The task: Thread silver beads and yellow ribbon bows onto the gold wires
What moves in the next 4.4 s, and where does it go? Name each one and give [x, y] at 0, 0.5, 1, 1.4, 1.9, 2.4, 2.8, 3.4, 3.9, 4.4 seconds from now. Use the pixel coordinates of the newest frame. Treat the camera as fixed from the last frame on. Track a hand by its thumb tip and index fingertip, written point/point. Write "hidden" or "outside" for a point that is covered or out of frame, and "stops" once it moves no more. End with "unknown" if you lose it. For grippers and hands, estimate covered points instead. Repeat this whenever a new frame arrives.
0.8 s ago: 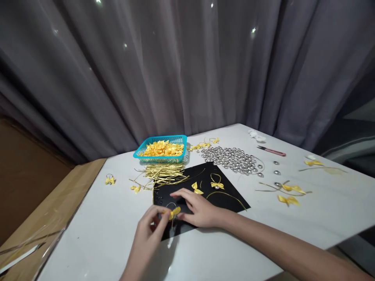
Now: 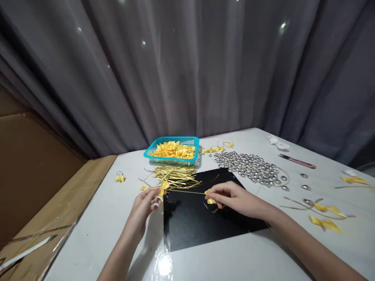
yellow ribbon bow: [163, 188] [158, 188] [157, 188] [168, 190] [176, 198] [179, 194] [182, 203] stops
gold thread with needle: [189, 192] [192, 186] [199, 182] [210, 196] [218, 180] [219, 178] [230, 182] [220, 197] [222, 189] [220, 190]
left hand: [163, 187]/[162, 190] [157, 189]/[158, 186] [154, 191]/[154, 187] [168, 191]/[164, 186] [176, 198]/[176, 189] [182, 200]/[182, 197] [188, 208]/[186, 202] [187, 209]/[186, 202] [187, 210]/[186, 203] [187, 206]/[185, 198]
right hand: [207, 195]/[207, 203] [217, 183]/[218, 188] [227, 178]/[229, 183] [243, 174]/[241, 174] [277, 153]/[273, 154] [277, 147]/[270, 148] [291, 158]/[271, 149] [249, 165]/[248, 164] [258, 155]/[257, 154] [266, 151]/[267, 155]

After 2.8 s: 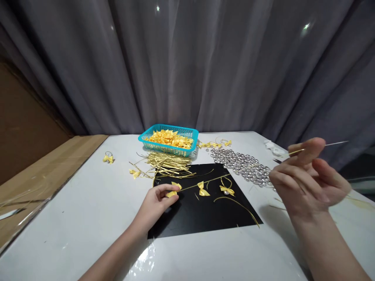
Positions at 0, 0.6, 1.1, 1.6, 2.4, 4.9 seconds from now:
yellow ribbon bow: [174, 190] [173, 191] [172, 192] [173, 189] [182, 195] hidden
gold thread with needle: [229, 174] [217, 188] [220, 181] [218, 181] [193, 212] hidden
left hand: [181, 196]/[179, 189] [179, 197]/[178, 190] [178, 198]/[178, 191] [180, 194]/[178, 186] [187, 202]/[185, 192] unknown
right hand: [301, 155]/[281, 143] [255, 157]/[253, 157] [267, 148]/[263, 148] [275, 145]/[275, 150] [198, 207]/[194, 207] unknown

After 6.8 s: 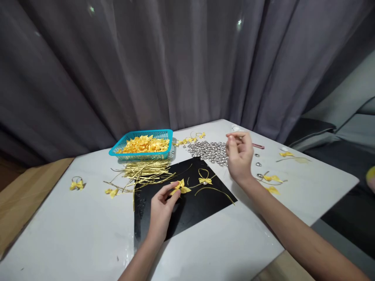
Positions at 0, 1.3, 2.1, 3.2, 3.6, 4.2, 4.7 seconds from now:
yellow ribbon bow: [178, 187] [172, 189] [172, 188] [175, 192] [170, 196] [172, 190] [171, 196]
gold thread with needle: [210, 178] [207, 172] [202, 187] [208, 176] [197, 185] stops
silver bead: hidden hidden hidden hidden hidden [202, 158] [209, 144]
left hand: [182, 190]/[179, 183] [179, 191]/[174, 182] [178, 190]/[172, 181] [180, 194]/[177, 187] [170, 197]/[172, 193] [178, 192]/[174, 183] [174, 198]/[177, 192]
right hand: [231, 136]/[230, 137] [241, 133]/[239, 134] [200, 161]/[199, 163] [221, 149]/[218, 144] [211, 156]/[204, 157] [202, 161]/[201, 161] [206, 143]/[205, 148]

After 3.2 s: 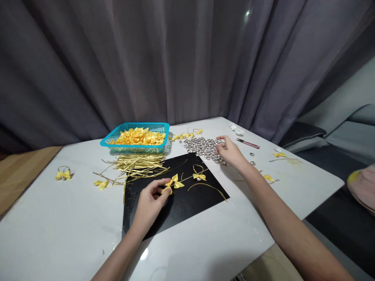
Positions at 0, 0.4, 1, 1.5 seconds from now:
gold thread with needle: [202, 172] [191, 180] stops
silver bead: hidden hidden [197, 153] [206, 139]
left hand: [172, 188]/[170, 181] [163, 190]/[165, 187] [171, 186]/[167, 177] [166, 192]/[170, 186]
right hand: [218, 145]/[215, 140] [207, 152]/[200, 153] [197, 156]/[197, 157] [203, 138]/[202, 143]

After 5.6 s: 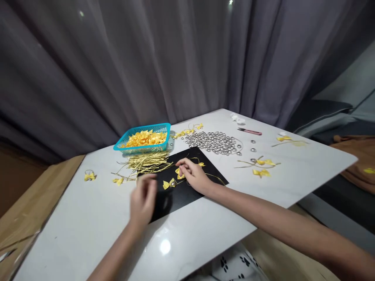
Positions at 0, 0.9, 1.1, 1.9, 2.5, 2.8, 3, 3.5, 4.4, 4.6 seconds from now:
gold thread with needle: [180, 181] [174, 179] [174, 178] [175, 179] hidden hidden hidden hidden [169, 174] [173, 166]
silver bead: [173, 184] [168, 177] [167, 177] [170, 177] [170, 179] [170, 179] hidden hidden hidden hidden
left hand: [164, 184]/[163, 177] [167, 176]/[167, 174] [165, 178]/[166, 174] [170, 178]/[169, 175] [170, 180]/[170, 175] [169, 180]/[169, 175] [170, 181]/[169, 177] [172, 187]/[175, 185] [169, 190]/[175, 187] [167, 188]/[172, 186]
right hand: [180, 167]/[176, 167] [176, 175]/[174, 177] [177, 176]/[175, 179] [173, 179]/[176, 180] [172, 183]/[174, 184] [171, 182]/[173, 184] [170, 179]/[175, 179] [167, 182]/[166, 180] [170, 136]/[170, 140] [181, 110]/[179, 118]

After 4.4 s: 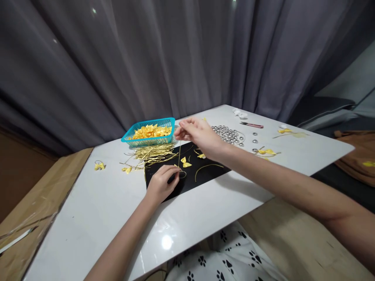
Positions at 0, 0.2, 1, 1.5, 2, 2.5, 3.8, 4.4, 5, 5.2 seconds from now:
gold thread with needle: [179, 156] [183, 148] [193, 145] [196, 145] [192, 140] [198, 145] [198, 144] [200, 145] [200, 146] [198, 149]
left hand: [177, 174]/[183, 172] [175, 173]/[180, 172] [175, 176]/[180, 172] [174, 176]/[179, 172] [172, 170]/[173, 166] [171, 163]/[168, 159] [178, 172]/[180, 165] [177, 173]/[179, 163] [173, 164]/[174, 165] [171, 163]/[173, 164]
right hand: [180, 122]/[180, 125] [191, 97]/[190, 102] [202, 96]/[212, 96] [215, 102]/[197, 106] [196, 94]/[180, 97] [209, 83]/[194, 95] [207, 100]/[199, 108] [205, 103]/[199, 110] [214, 104]/[222, 108] [209, 103]/[218, 108]

